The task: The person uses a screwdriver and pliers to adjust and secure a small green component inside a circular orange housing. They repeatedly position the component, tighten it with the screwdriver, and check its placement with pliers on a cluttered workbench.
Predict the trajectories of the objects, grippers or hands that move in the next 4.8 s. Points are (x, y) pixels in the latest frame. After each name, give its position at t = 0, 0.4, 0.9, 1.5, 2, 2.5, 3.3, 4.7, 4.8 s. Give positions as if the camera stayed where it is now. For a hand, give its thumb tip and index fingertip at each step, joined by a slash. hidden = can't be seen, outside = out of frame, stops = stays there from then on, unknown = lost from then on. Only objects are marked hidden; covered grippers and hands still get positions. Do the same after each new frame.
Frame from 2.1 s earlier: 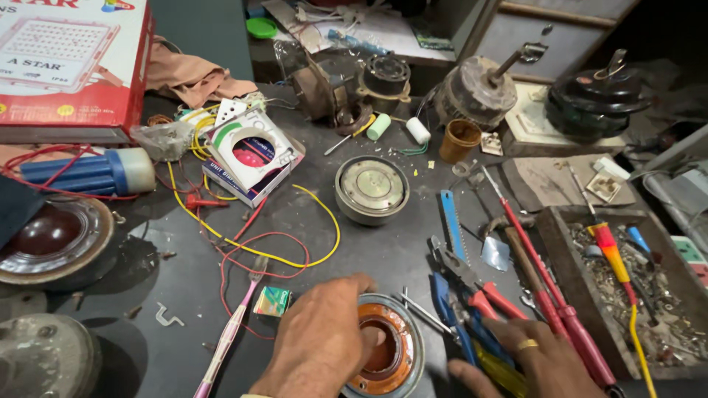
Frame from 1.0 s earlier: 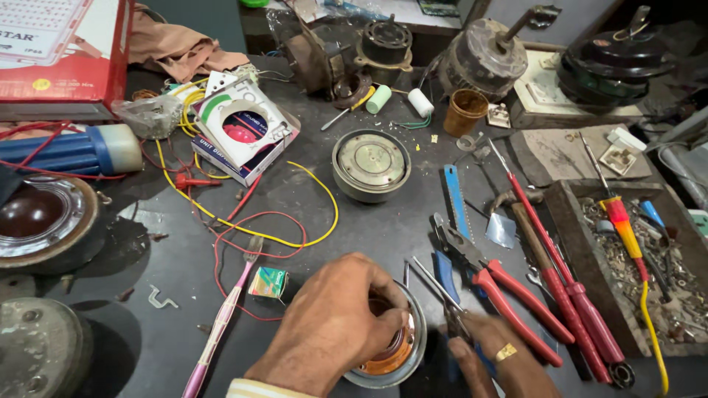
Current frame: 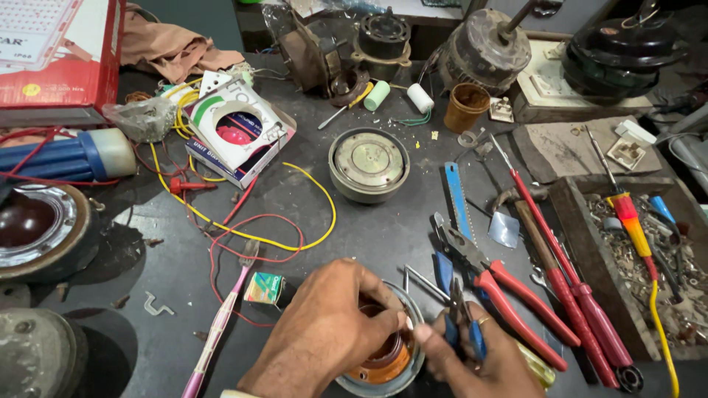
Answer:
blue-handled cutting pliers: (462, 323) (447, 281) (427, 297) (426, 297) (425, 295) (421, 297) (461, 274) (429, 292) (429, 292)
round metal housing with orange diaphragm: (375, 337) (370, 309) (365, 303) stops
left hand: (402, 317)/(386, 316) (393, 283)/(375, 280) (386, 279)/(369, 275) (387, 280)/(372, 273) (386, 282)/(374, 277) (387, 279)/(373, 273) (387, 290)/(375, 283) (377, 336)/(357, 281) (375, 334)/(356, 282)
right hand: (417, 330)/(437, 336) (411, 300)/(422, 300) (412, 299)/(421, 293) (410, 297)/(424, 292) (404, 297)/(418, 287) (402, 297)/(419, 291) (440, 271)/(461, 265) (403, 306)/(402, 277) (405, 305)/(404, 276)

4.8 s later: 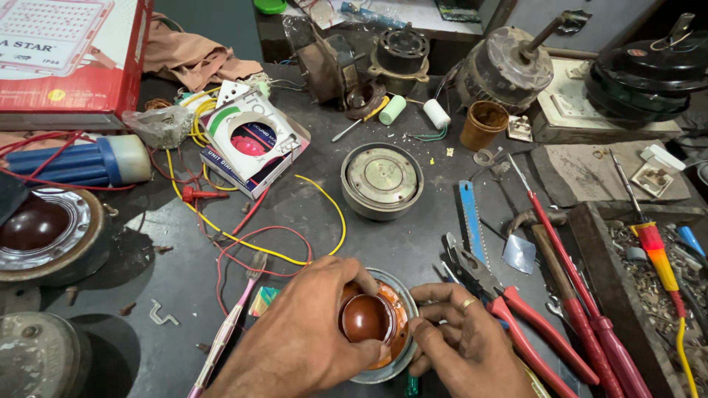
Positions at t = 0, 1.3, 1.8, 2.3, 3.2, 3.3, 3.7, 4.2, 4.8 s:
small green box with solder wire: (263, 301) (263, 301) (270, 298) (379, 304) (371, 272) (369, 267) (369, 270) (361, 270) (359, 273)
red and yellow soldering iron: (650, 240) (650, 240) (650, 240) (650, 240) (650, 240) (650, 240) (655, 237) outside (653, 203)
left hand: (382, 354)/(364, 298) (276, 262)/(267, 253) (270, 321)/(269, 287) (389, 336)/(365, 301) (392, 270)/(383, 271) (385, 268)/(380, 266) (386, 275)/(384, 266) (376, 273)/(375, 265) (375, 277)/(376, 266)
right hand: (413, 324)/(413, 293) (425, 302)/(429, 290) (444, 288)/(447, 280) (401, 331)/(399, 298) (663, 229)/(640, 234) (703, 253)/(675, 253) outside/(681, 249) outside/(697, 235) (637, 202)/(637, 197)

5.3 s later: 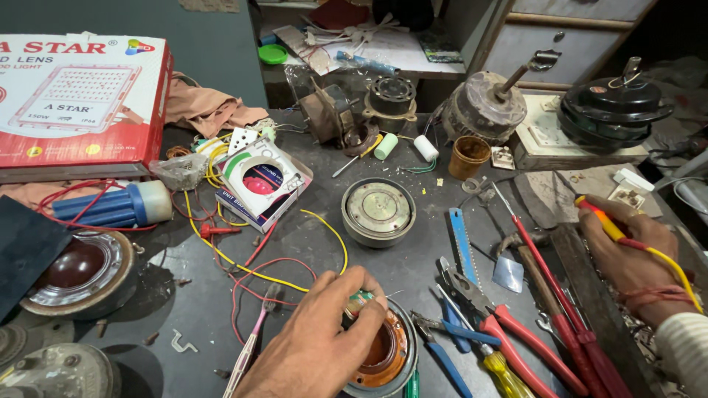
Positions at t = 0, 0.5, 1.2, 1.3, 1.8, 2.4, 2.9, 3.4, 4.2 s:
red and yellow soldering iron: (594, 212) (589, 225) (585, 213) (582, 224) (654, 239) (705, 292) (658, 259) (608, 254) (618, 258)
left hand: (368, 314)/(370, 311) (375, 309)/(373, 300) (367, 311)/(368, 298) (366, 309)/(366, 296) (370, 306)/(367, 294) (372, 308)/(371, 296) (370, 305)/(367, 294) (365, 305)/(363, 292) (367, 302)/(360, 288)
right hand: (587, 216)/(591, 203) (576, 229)/(574, 206) (579, 216)/(587, 204) (576, 229)/(584, 214) (635, 253)/(628, 249) outside (669, 250)/(645, 245) (596, 251)/(607, 241) (602, 253)/(611, 240)

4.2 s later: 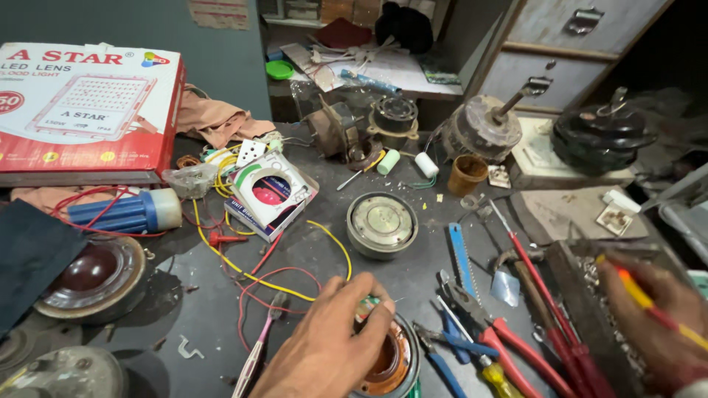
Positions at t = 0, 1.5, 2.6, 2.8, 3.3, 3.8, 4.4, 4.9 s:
small green box with solder wire: (366, 310) (324, 324) (347, 330) stops
red and yellow soldering iron: (619, 274) (553, 349) (513, 375) stops
left hand: (379, 311)/(371, 298) (344, 330)/(332, 324) (366, 338)/(361, 327) stops
right hand: (603, 270)/(611, 258) (574, 343)/(550, 332) (523, 362)/(501, 359) (528, 371)/(508, 369) (521, 360)/(496, 354) (522, 363)/(495, 352) (520, 363)/(500, 362) (521, 361)/(495, 356)

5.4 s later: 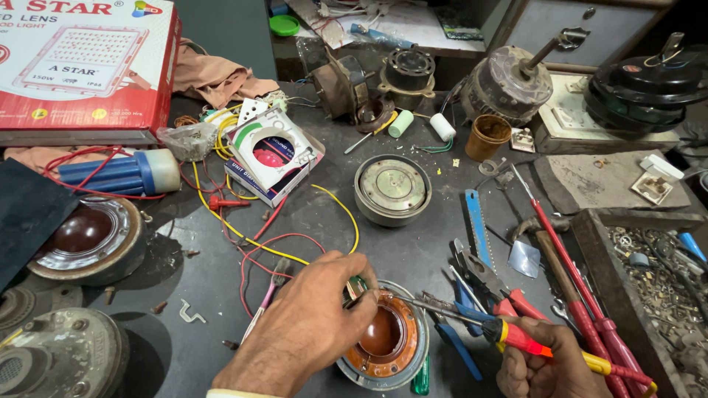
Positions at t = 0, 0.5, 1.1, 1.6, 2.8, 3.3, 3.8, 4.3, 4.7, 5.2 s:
red and yellow soldering iron: (520, 338) (519, 338) (522, 339) (521, 337) (527, 340) (535, 356) (524, 370) (520, 370) stops
right hand: (531, 326)/(505, 326) (533, 329)/(505, 318) (536, 328)/(513, 327) (534, 326)/(510, 323) (541, 329)/(509, 328) (544, 359)/(534, 340) (522, 372)/(523, 347) (520, 368)/(520, 345) stops

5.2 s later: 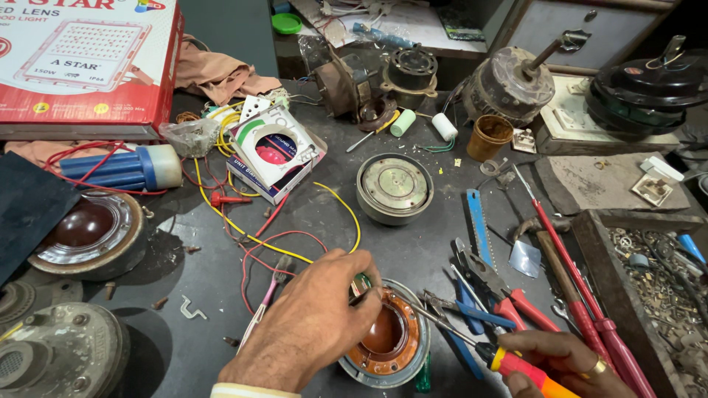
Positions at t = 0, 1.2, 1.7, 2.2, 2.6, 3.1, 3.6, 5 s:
red and yellow soldering iron: (515, 367) (514, 366) (515, 366) (516, 366) (513, 367) (514, 368) (563, 343) (523, 331)
right hand: (515, 364)/(516, 342) (513, 362)/(512, 340) (516, 361)/(515, 341) (516, 361)/(516, 341) (512, 362)/(513, 342) (513, 364)/(510, 344) (578, 329)/(537, 341) (537, 314)/(510, 325)

